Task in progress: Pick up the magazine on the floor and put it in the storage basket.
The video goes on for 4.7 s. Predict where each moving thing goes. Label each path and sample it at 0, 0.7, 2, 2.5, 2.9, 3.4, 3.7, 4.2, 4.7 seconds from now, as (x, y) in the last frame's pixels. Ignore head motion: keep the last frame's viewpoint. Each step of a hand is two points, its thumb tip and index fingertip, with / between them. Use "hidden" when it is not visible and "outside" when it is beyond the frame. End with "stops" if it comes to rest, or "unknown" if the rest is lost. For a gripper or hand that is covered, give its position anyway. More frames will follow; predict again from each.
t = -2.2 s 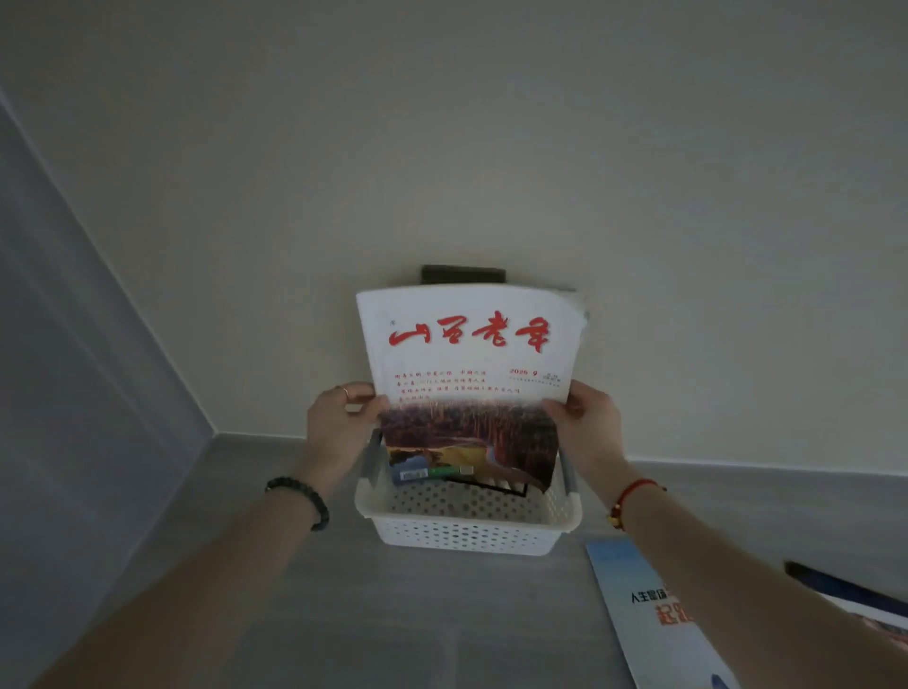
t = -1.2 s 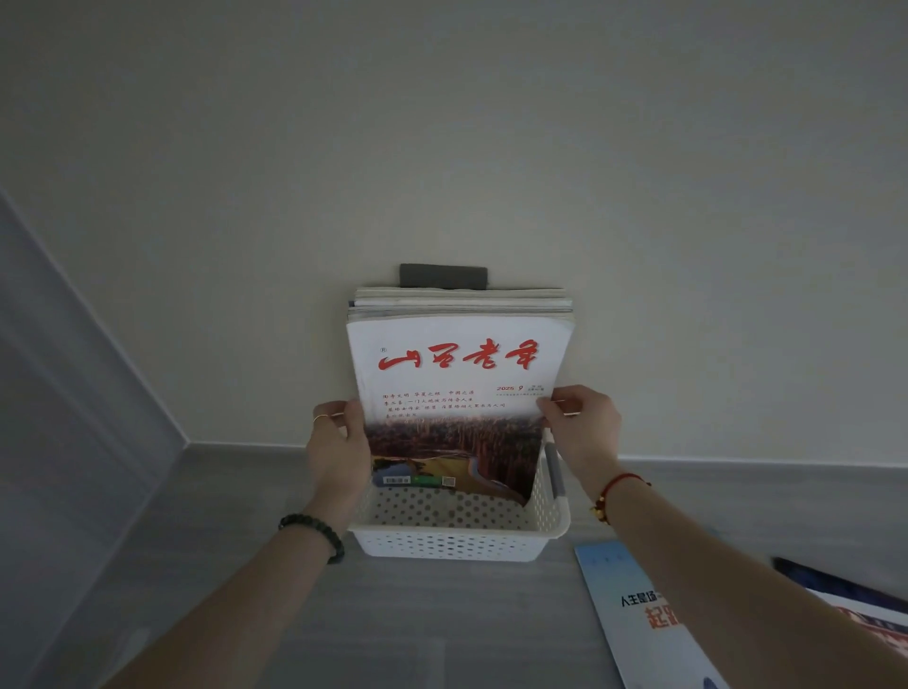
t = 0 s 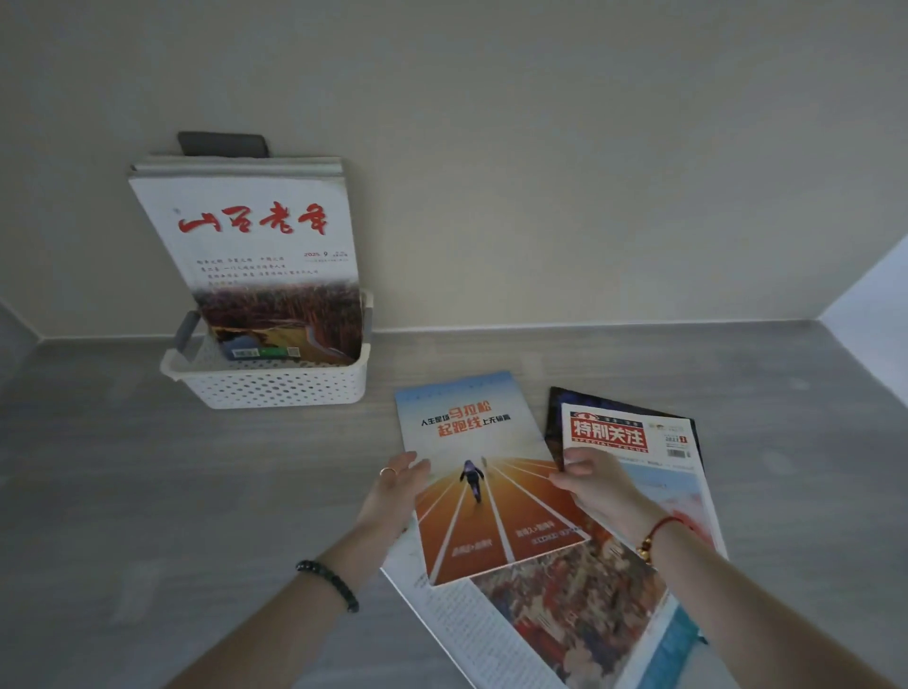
white magazine with red calligraphy and autumn forest cover: (263, 273) (263, 273) (263, 273) (262, 198) (251, 194) stops
Special Focus magazine with pink field cover and runner on back: (482, 473) (434, 462) (316, 287) (307, 306) (291, 299) (281, 293) (268, 287) stops
white and magenta magazine with red calligraphy: (560, 604) (560, 604) (560, 604) (560, 604) (560, 604) (560, 604) (560, 604) (560, 604) (539, 585)
left hand: (426, 461)/(421, 456) (443, 466)/(450, 454) (201, 280)/(185, 276) (220, 254)/(195, 233) (208, 226)/(196, 214) (211, 222)/(187, 206) (190, 237)/(151, 225) (343, 410)/(328, 394) (464, 555)/(440, 533)
right hand: (548, 479)/(560, 458) (472, 517)/(485, 452) (330, 275)/(340, 271) (299, 251)/(344, 234) (285, 236)/(311, 217) (294, 230)/(334, 207) (349, 256)/(382, 233) (518, 435)/(532, 403) (572, 553)/(594, 520)

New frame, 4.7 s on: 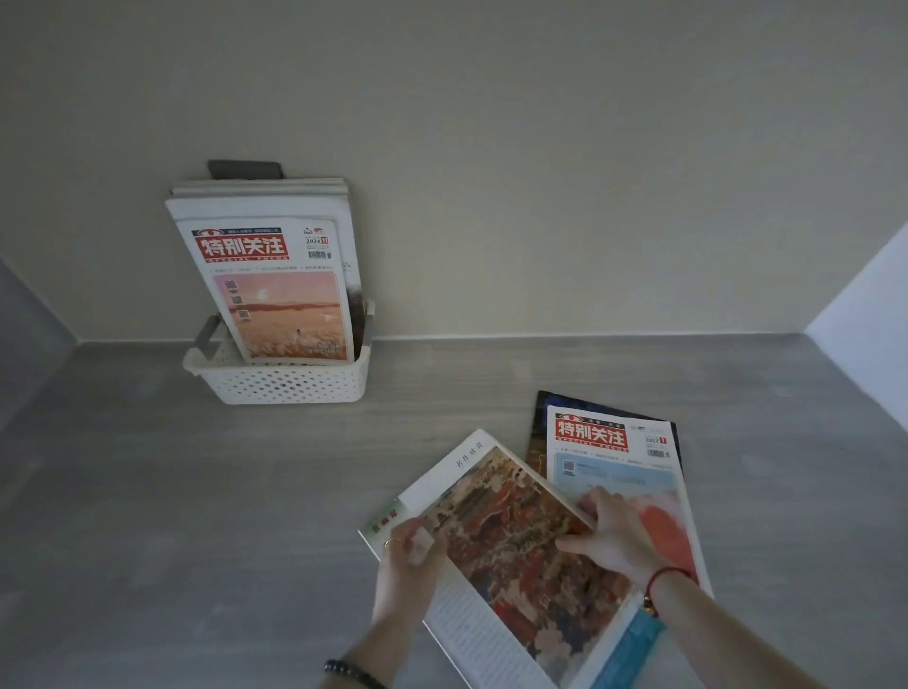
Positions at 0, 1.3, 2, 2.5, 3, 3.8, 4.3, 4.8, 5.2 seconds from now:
white and magenta magazine with red calligraphy: (514, 565) (448, 537) (245, 210) (251, 270) (251, 267) (278, 289) stops
magazine with woman on cover and black MP3 ad on back: hidden (559, 622) (559, 622) hidden hidden (495, 559) (534, 584) (538, 593) (525, 602)
left hand: (445, 536)/(425, 518) (419, 465)/(419, 443) (167, 201)/(177, 194) (215, 269)/(205, 271) (219, 269)/(213, 251) (343, 483)/(345, 468) (432, 560)/(417, 531) (469, 582)/(439, 532) (494, 527)/(456, 500)
right hand: (548, 539)/(571, 511) (476, 510)/(516, 436) (360, 241)/(352, 233) (347, 289)/(343, 287) (322, 288)/(344, 243) (541, 539)/(560, 488) (569, 529)/(577, 512) (565, 543)/(583, 518) (548, 557)/(539, 554)

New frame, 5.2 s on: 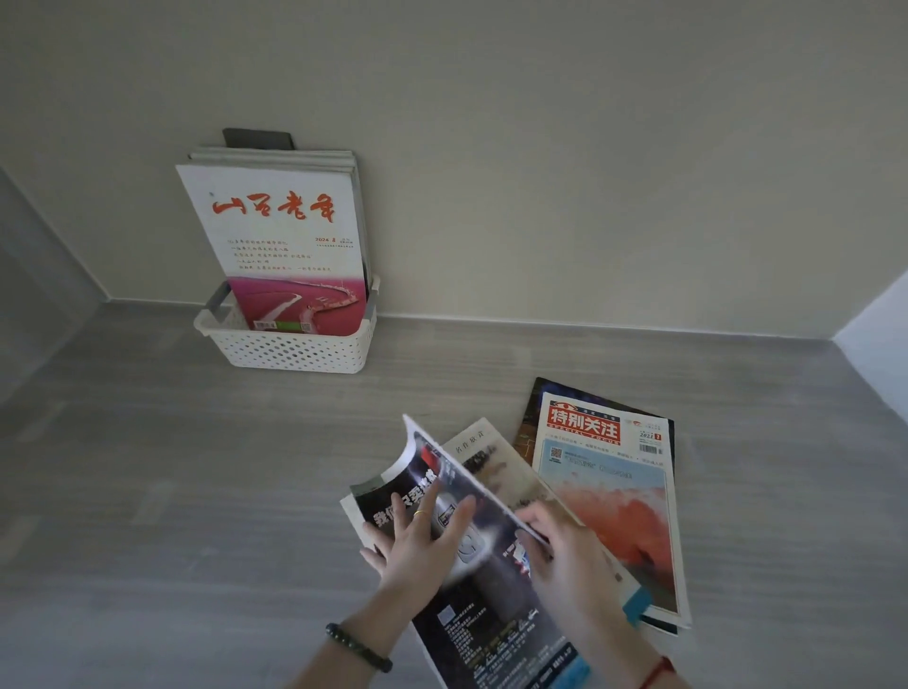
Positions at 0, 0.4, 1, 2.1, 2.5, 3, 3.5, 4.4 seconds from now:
white and magenta magazine with red calligraphy: (284, 256) (284, 256) (284, 256) (284, 256) (284, 256) (284, 256) (248, 167) (271, 178)
magazine with woman on cover and black MP3 ad on back: (475, 568) (423, 556) (406, 477) (284, 246) (284, 265) (296, 274) (285, 262) (284, 262)
left hand: (467, 500)/(437, 473) (487, 513)/(464, 478) (361, 445)/(374, 409) (218, 241)/(212, 229) (212, 256)/(217, 249) (228, 245)/(211, 230) (222, 156)/(205, 159) (236, 296)/(225, 294)
right hand: (516, 534)/(507, 530) (492, 524)/(489, 507) (463, 452)/(488, 421) (331, 247)/(337, 260) (329, 239)/(327, 236) (331, 241)/(372, 229) (334, 162)/(369, 185) (437, 334)/(468, 315)

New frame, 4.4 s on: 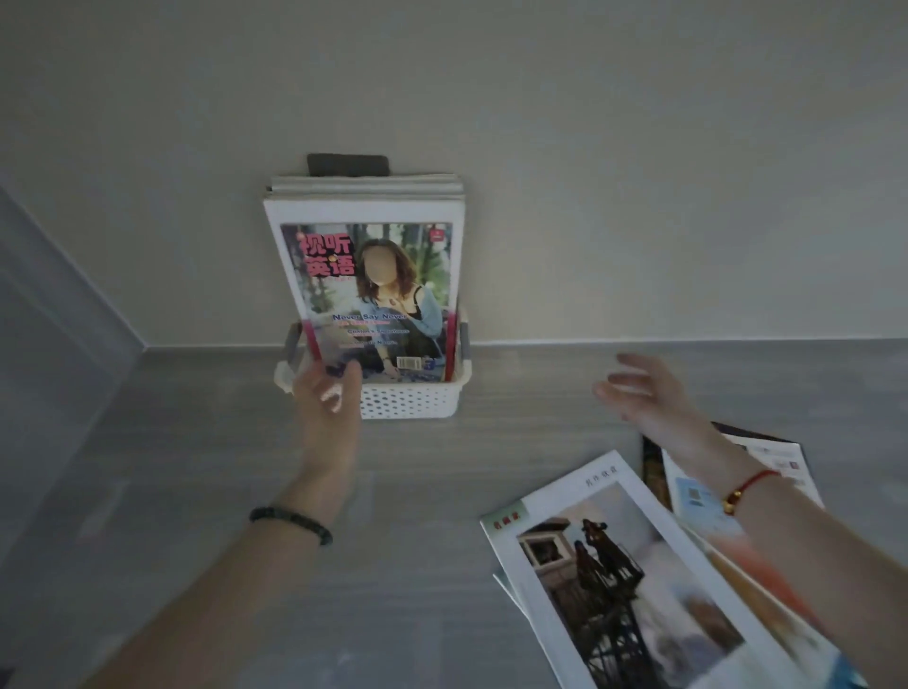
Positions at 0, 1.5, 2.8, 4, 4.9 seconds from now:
white magazine with red calligraphy and green landscape cover: (631, 597) (650, 656) (378, 302) stops
white magazine with red calligraphy and autumn forest cover: (773, 614) (773, 614) (773, 614) (773, 614) (683, 651)
left hand: (354, 360)/(330, 353) (647, 587)/(627, 590) (306, 298)/(293, 298) (313, 313)/(297, 304) (645, 652)/(619, 601)
right hand: (590, 385)/(608, 356) (718, 640)/(664, 545) (448, 302)/(452, 294) (558, 294)/(568, 272) (734, 625)/(746, 585)

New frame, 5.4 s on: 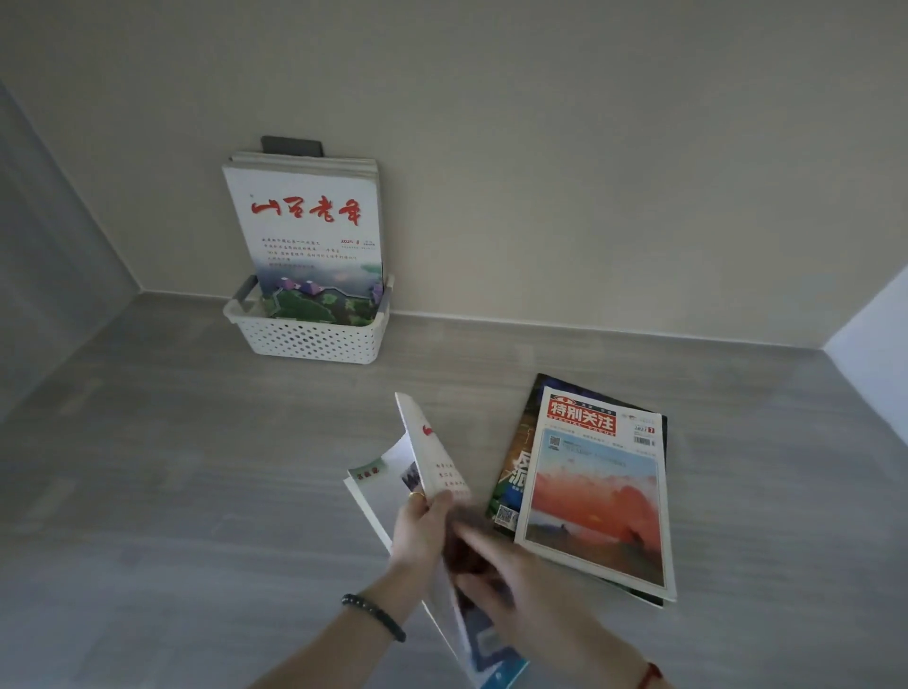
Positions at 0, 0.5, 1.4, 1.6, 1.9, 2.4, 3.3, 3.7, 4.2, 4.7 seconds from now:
white magazine with red calligraphy and autumn forest cover: (447, 540) (445, 394) (360, 256) (358, 286) (353, 292) (341, 284) (328, 271) (323, 266) (293, 246) (293, 246)
left hand: (448, 490)/(453, 495) (337, 369)/(349, 361) (238, 219)/(233, 212) (250, 248)/(243, 243) (262, 227)/(239, 209) (249, 161)/(240, 160) (232, 172)/(241, 170) (234, 204)/(243, 209) (332, 335)/(341, 335) (526, 449)/(538, 458)
right hand: (452, 574)/(441, 505) (476, 396)/(482, 381) (366, 244)/(367, 239) (366, 266)/(363, 264) (344, 225)/(377, 211) (322, 159)/(379, 184) (360, 191)/(369, 190) (361, 226)/(391, 202) (542, 377)/(559, 350) (643, 504)/(646, 488)

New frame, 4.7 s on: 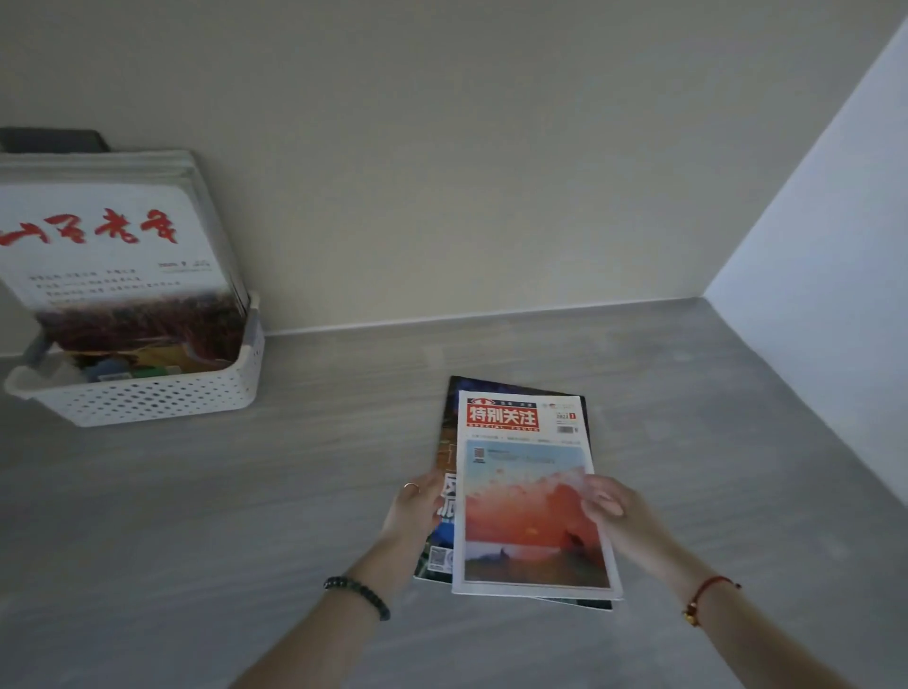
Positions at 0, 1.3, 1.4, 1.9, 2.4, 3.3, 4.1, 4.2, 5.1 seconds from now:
Special Focus magazine with blue and red sunset cover: (528, 490) (210, 303) (142, 258) (122, 272) (138, 302) (115, 303) (115, 303) (115, 303) hidden
dark NBA basketball magazine: (445, 490) (445, 490) (445, 490) (445, 490) (445, 490) (445, 490) (527, 486) (519, 479) (24, 237)
left hand: (450, 479)/(464, 486) (92, 331)/(109, 324) (9, 287)/(24, 279) (34, 300)/(18, 289) (65, 324)/(21, 316) (361, 424)/(361, 426) (452, 499)/(460, 478) (452, 490)/(465, 461) outside
right hand: (578, 505)/(578, 484) (283, 287)/(281, 286) (221, 247)/(224, 244) (190, 267)/(195, 257) (210, 297)/(209, 291) (534, 455)/(541, 436) (577, 515)/(581, 503) (572, 500)/(589, 491) (215, 270)/(205, 260)

